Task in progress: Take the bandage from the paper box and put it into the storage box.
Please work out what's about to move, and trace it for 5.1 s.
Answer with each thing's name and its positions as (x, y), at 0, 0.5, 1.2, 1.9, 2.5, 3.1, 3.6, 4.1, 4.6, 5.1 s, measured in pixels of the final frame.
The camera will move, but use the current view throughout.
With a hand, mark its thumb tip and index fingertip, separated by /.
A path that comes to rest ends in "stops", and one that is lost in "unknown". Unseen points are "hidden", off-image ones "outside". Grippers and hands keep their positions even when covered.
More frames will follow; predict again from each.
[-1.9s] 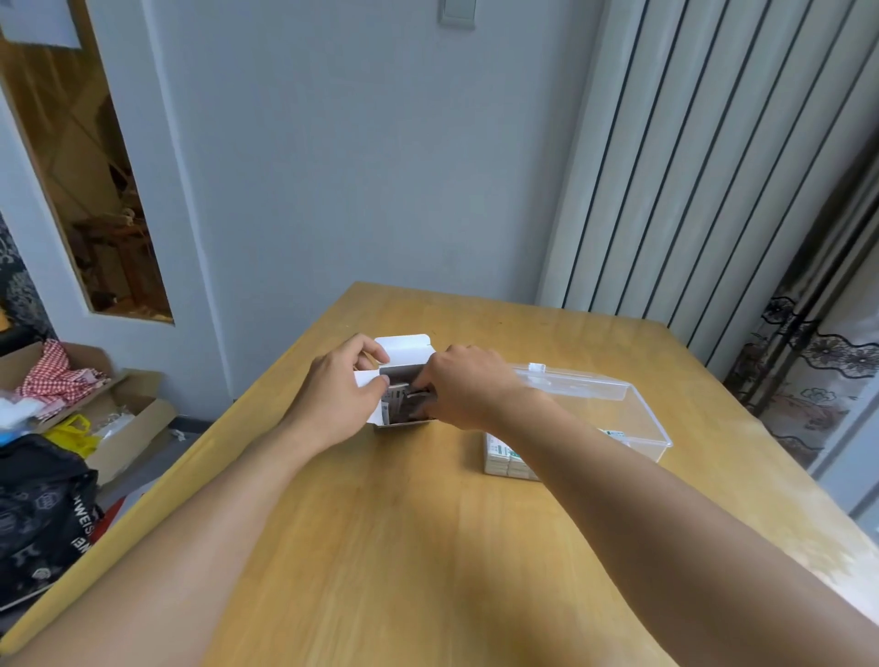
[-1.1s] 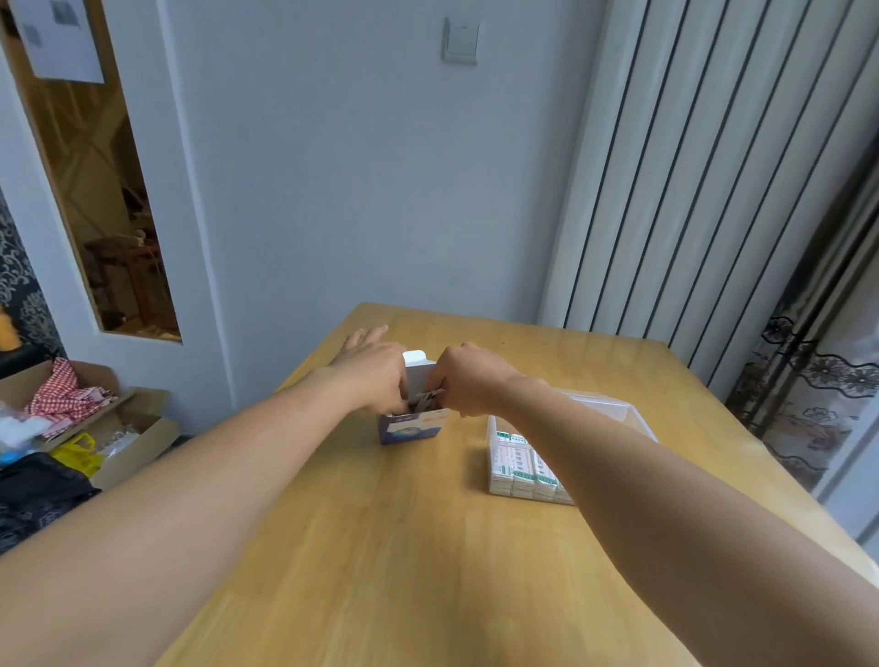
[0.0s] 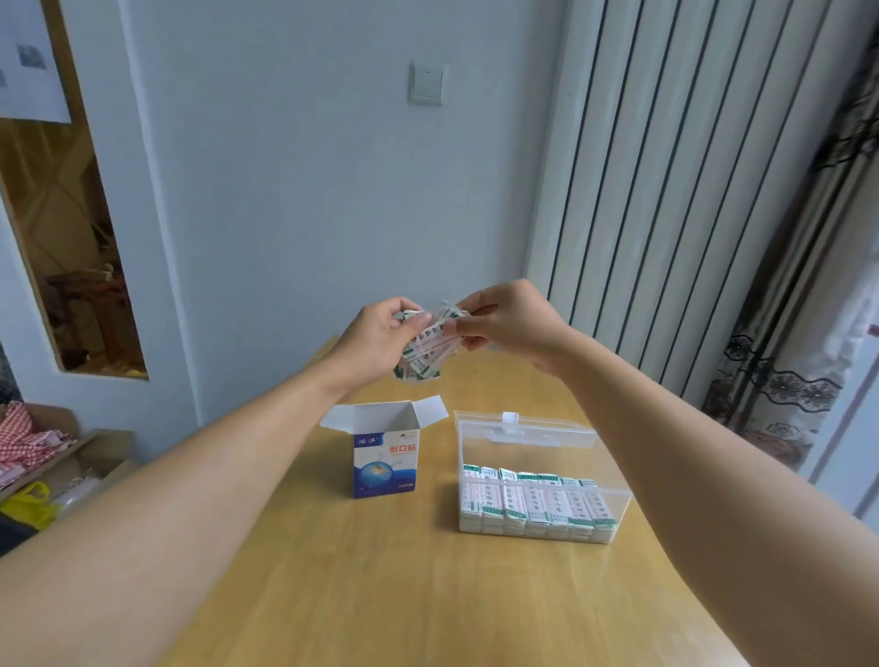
bunch of wrapped bandages: (427, 342) (527, 415) (523, 406) (514, 402) (514, 396) (509, 381) (510, 385) stops
green and white wrapped bandage: hidden hidden (549, 413) (548, 406) (562, 402) (595, 487) (592, 500) stops
left hand: (426, 316)/(426, 328) (540, 373)/(570, 416) (545, 401)/(551, 398) (535, 401)/(543, 396) (532, 399)/(540, 395) (521, 385)/(524, 377) stops
right hand: (448, 331)/(453, 328) (541, 388)/(546, 358) (549, 394)/(555, 393) (555, 392)/(554, 383) (574, 387)/(571, 377) (589, 461)/(576, 456) (583, 477)/(576, 459) (589, 476)/(562, 456) (567, 471)/(567, 452) (590, 474)/(570, 456)

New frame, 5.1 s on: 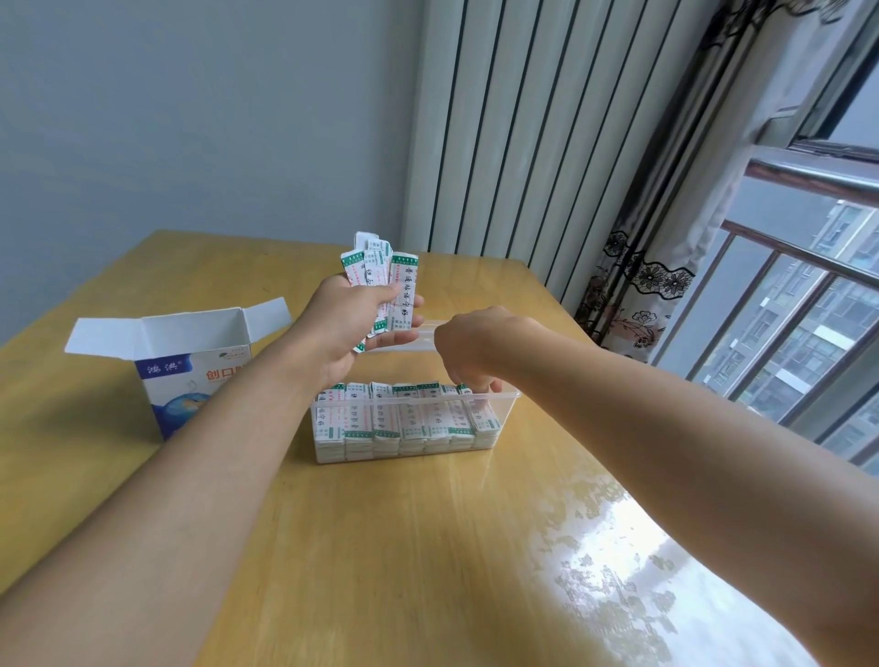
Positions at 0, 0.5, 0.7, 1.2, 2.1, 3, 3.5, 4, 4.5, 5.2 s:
bunch of wrapped bandages: (378, 285) (394, 309) (399, 313) (390, 301) (395, 302) (379, 301) (376, 299) stops
green and white wrapped bandage: (401, 290) (419, 316) (431, 319) (444, 303) (426, 312) (417, 307) (410, 309) (414, 309) (460, 373) (454, 400)
left hand: (394, 284)/(403, 273) (417, 312)/(424, 307) (418, 308)/(431, 314) (413, 304)/(419, 300) (409, 292)/(419, 296) (400, 297)/(407, 304) (398, 296)/(412, 303) (400, 298)/(420, 304) (387, 295)/(408, 303) (388, 294)/(409, 302)
right hand: (475, 378)/(454, 361) (435, 291)/(439, 281) (436, 298)/(439, 292) (456, 278)/(450, 267) (436, 305)/(441, 292) (440, 297)/(433, 272) (439, 288)/(427, 276) (440, 284)/(426, 268) (468, 347)/(450, 346) (457, 369)/(441, 371)

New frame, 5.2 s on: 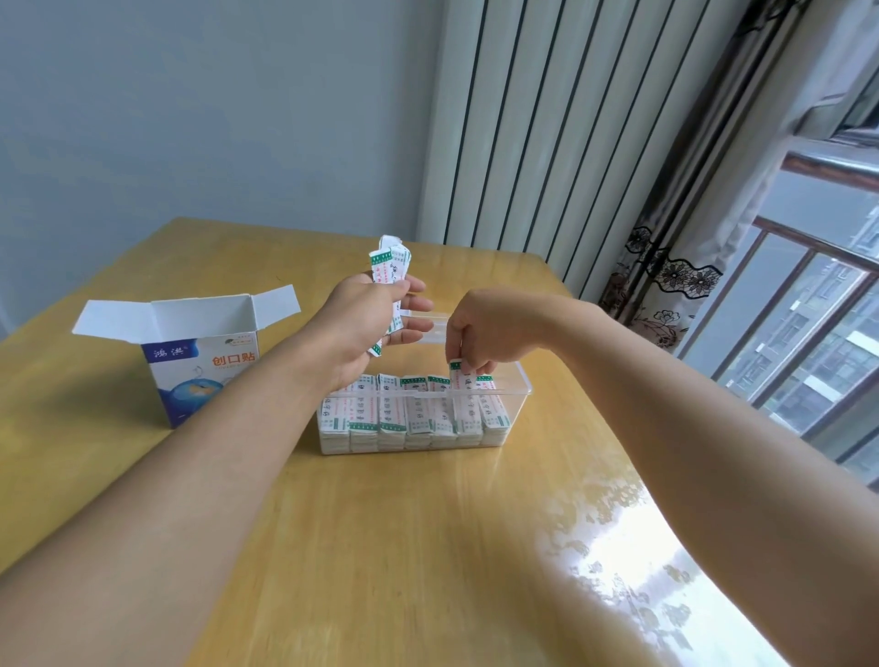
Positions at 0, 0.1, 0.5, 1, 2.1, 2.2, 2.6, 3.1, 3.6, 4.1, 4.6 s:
right hand: (468, 363)/(451, 364) (463, 366)/(447, 366) (459, 373)/(451, 359) (451, 374)/(456, 374) (466, 355)/(433, 365) (460, 366)/(444, 371) (446, 372)/(463, 371) (441, 372)/(437, 368) (457, 356)/(465, 363) (450, 355)/(432, 362) (445, 360)/(448, 371)

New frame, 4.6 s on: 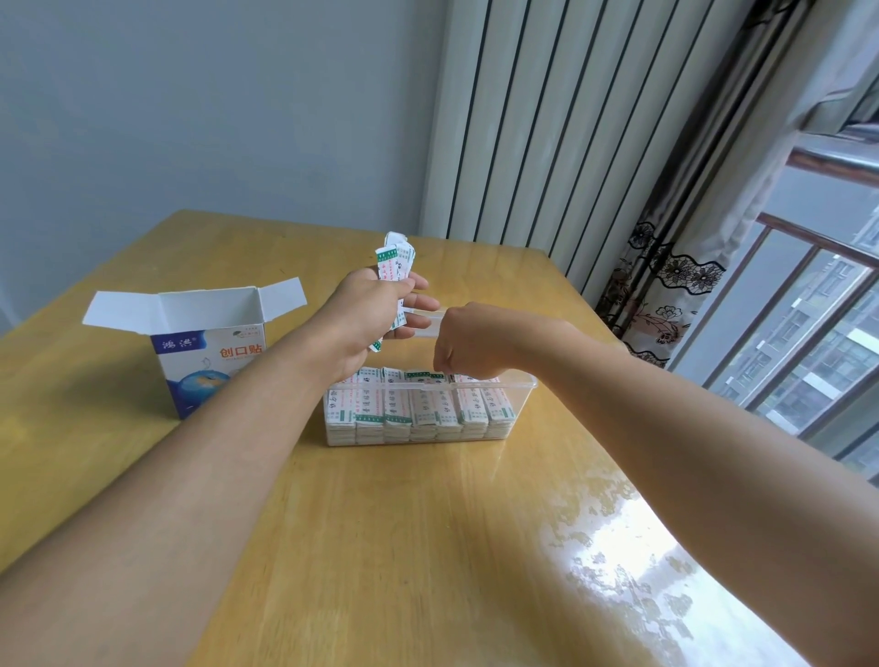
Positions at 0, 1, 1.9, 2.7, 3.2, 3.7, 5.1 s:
bunch of wrapped bandages: (393, 278) (402, 289) (389, 275) (389, 273) (402, 277) (379, 258) (383, 257)
green and white wrapped bandage: hidden (428, 394) (425, 400) (424, 398) (417, 311) (428, 360) (422, 400)
left hand: (403, 279)/(423, 288) (412, 297)/(430, 308) (397, 282)/(419, 289) (398, 280)/(420, 286) (413, 283)/(430, 298) (384, 263)/(405, 276) (389, 267)/(411, 277)
right hand: (449, 354)/(452, 365) (438, 366)/(456, 341) (421, 371)/(413, 358) (417, 368)/(413, 365) (448, 292)/(458, 297) (435, 342)/(439, 333) (451, 358)/(441, 364)

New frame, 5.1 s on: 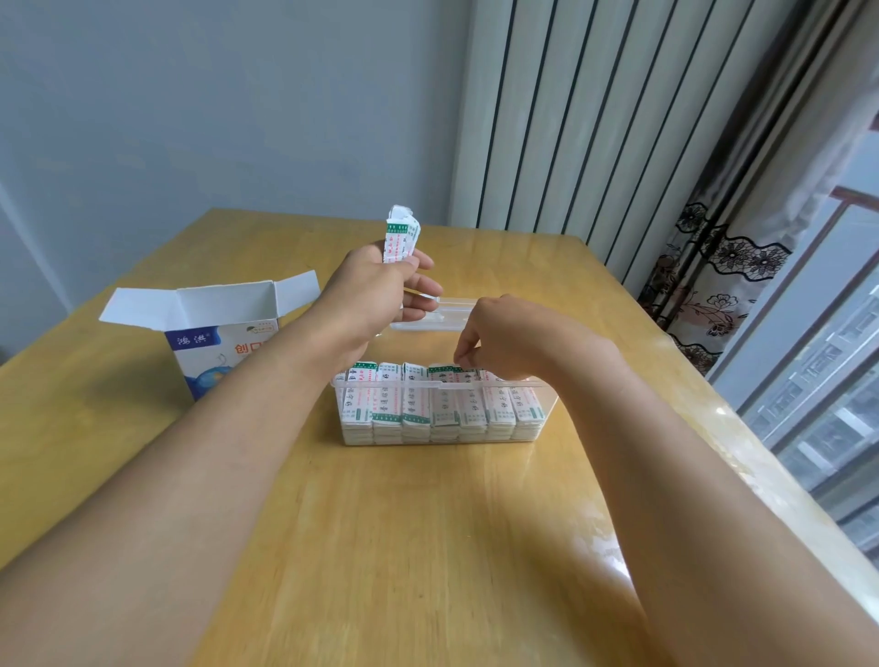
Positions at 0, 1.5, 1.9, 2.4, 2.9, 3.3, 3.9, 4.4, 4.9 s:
bunch of wrapped bandages: (400, 246) (401, 247) (401, 253) (436, 291) (417, 278) (397, 253) (397, 260) (414, 270) (413, 273)
green and white wrapped bandage: hidden hidden hidden hidden (457, 282) (476, 303) (470, 368) (470, 397) (470, 397)
left hand: (407, 256)/(430, 267) (413, 253)/(433, 263) (419, 252)/(436, 264) (450, 273)/(476, 287) (435, 280)/(442, 274) (398, 250)/(412, 250) (396, 259)/(407, 251) (424, 267)/(431, 268) (422, 278)/(435, 277)
right hand: (475, 352)/(465, 360) (518, 335)/(467, 330) (494, 299)/(467, 289) (457, 260)/(461, 241) (472, 263)/(460, 255) (486, 278)/(478, 270) (473, 358)/(461, 342) (460, 267)/(463, 261) (458, 269)/(463, 265)

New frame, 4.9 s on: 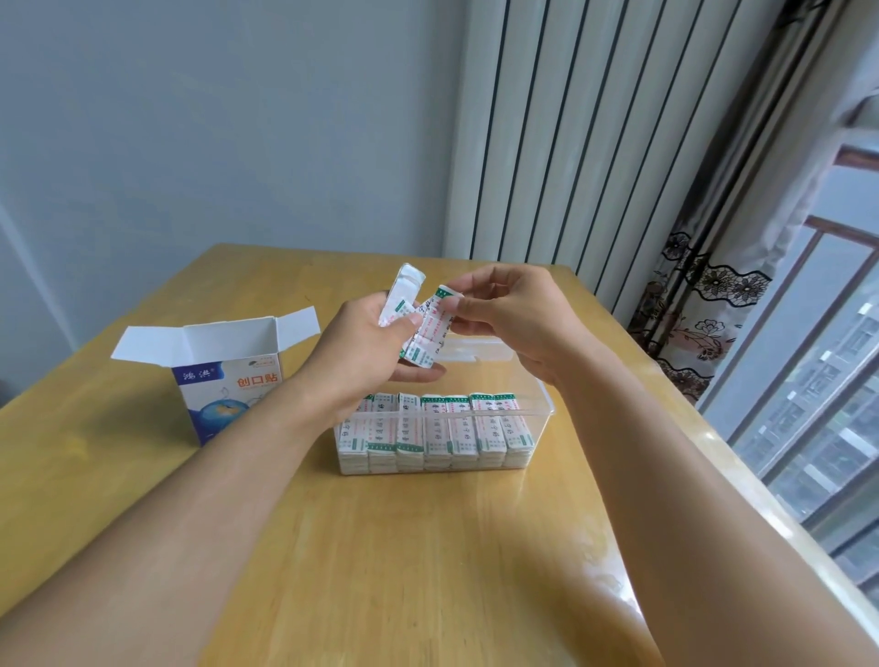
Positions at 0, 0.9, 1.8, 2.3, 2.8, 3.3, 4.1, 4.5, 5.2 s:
bunch of wrapped bandages: (407, 308) (393, 294) (396, 298) (396, 299) (395, 298) (399, 311) (401, 302) (407, 286) (375, 288)
green and white wrapped bandage: (431, 327) (461, 392) (461, 421) (461, 422) (461, 425) (461, 425) (461, 425) (461, 425) hidden
green and white wrapped bandage: hidden (409, 300) (411, 306) (411, 306) (411, 306) (426, 312) (422, 325) (414, 329) (442, 408)
left hand: (416, 313)/(428, 311) (390, 297)/(403, 291) (394, 302)/(402, 296) (395, 303)/(404, 296) (396, 302)/(406, 296) (409, 292)/(436, 307) (404, 283)/(425, 315) (404, 282)/(434, 306) (368, 279)/(395, 300)
right hand: (449, 304)/(454, 300) (463, 371)/(461, 358) (453, 390)/(452, 387) (460, 392)/(456, 387) (475, 374)/(467, 366) (443, 295)/(451, 299) (426, 297)/(431, 300) (426, 300)/(438, 303) (445, 388)/(431, 373)

